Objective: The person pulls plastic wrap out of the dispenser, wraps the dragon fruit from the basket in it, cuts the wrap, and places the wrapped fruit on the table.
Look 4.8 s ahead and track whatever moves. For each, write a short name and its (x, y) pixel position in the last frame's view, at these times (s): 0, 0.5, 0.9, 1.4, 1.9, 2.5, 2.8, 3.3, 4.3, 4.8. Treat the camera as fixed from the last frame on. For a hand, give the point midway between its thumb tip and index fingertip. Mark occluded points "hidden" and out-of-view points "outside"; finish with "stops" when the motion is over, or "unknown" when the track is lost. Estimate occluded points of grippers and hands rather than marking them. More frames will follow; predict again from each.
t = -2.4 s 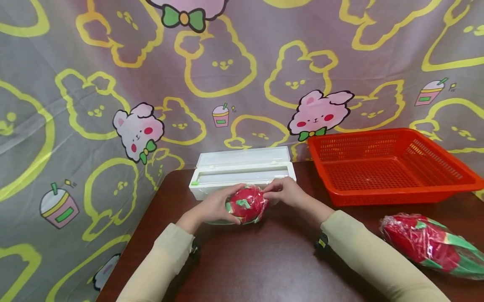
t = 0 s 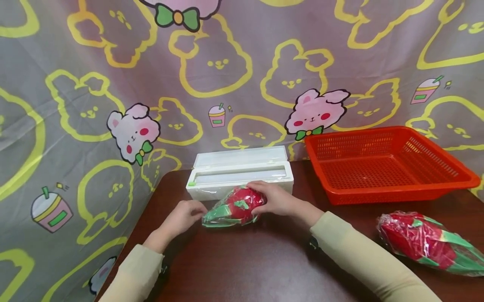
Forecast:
left hand: (206, 216) (223, 201) (236, 202) (236, 198) (235, 204) (230, 206) (215, 198) (188, 186) (195, 184) (195, 183)
right hand: (247, 200) (247, 200) (247, 201) (246, 200) (247, 205) (249, 200) (248, 190) (232, 180) (221, 177) (216, 177)

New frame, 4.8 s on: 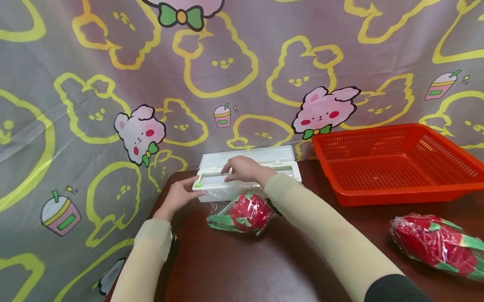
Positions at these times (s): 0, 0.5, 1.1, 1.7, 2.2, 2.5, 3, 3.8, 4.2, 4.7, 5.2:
right hand: (222, 178) (215, 176) (209, 178) (204, 179) (199, 181) (195, 179) (202, 180) (200, 184) stops

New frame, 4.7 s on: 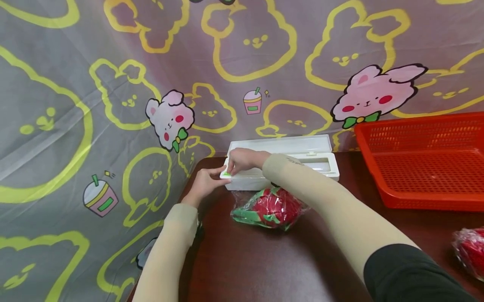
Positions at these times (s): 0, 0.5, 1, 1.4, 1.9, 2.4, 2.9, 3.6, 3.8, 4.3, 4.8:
green slide cutter of the wrap dispenser: (227, 174) (226, 173) (232, 173) (240, 174) (251, 173) (265, 173) (271, 173) (290, 174) (294, 173) (303, 173) (313, 174)
right hand: (230, 175) (226, 175) (233, 175) (241, 175) (252, 175) (266, 175) (272, 176) (292, 176) (296, 176) (306, 176) (314, 175)

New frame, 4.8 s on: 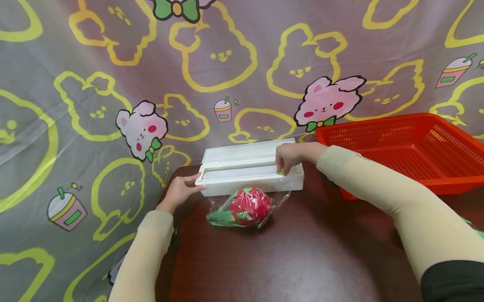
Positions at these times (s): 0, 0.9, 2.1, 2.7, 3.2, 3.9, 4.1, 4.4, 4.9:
green slide cutter of the wrap dispenser: (281, 174) (295, 173) stops
left hand: (202, 180) (203, 181) (202, 182) (205, 184) (204, 187) (209, 196) (213, 200) (219, 206) (228, 211)
right hand: (281, 175) (296, 173) (294, 170) (289, 177) (287, 178) (277, 185) (271, 190) (261, 197) (258, 203)

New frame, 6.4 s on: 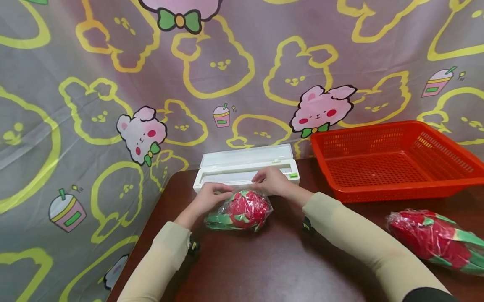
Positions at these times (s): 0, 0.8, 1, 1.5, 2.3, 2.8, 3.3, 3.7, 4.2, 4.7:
sheet of clear plastic wrap: (241, 204) (242, 206) (243, 207) (245, 211) stops
left hand: (234, 194) (236, 192) (238, 191) (243, 195) (240, 209) (242, 205) (243, 201) (244, 199) (246, 201) (235, 208)
right hand: (252, 186) (249, 191) (248, 191) (250, 193) (263, 203) (262, 196) (263, 202) (260, 202) (264, 204) (265, 203)

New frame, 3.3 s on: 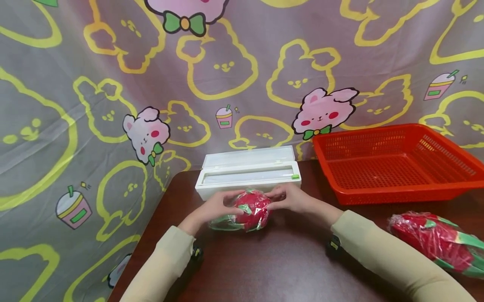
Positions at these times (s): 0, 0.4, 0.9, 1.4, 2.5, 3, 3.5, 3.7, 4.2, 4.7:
left hand: (245, 202) (246, 200) (248, 201) (237, 208) (226, 218) (225, 218) (225, 220) (225, 221) (232, 218) unknown

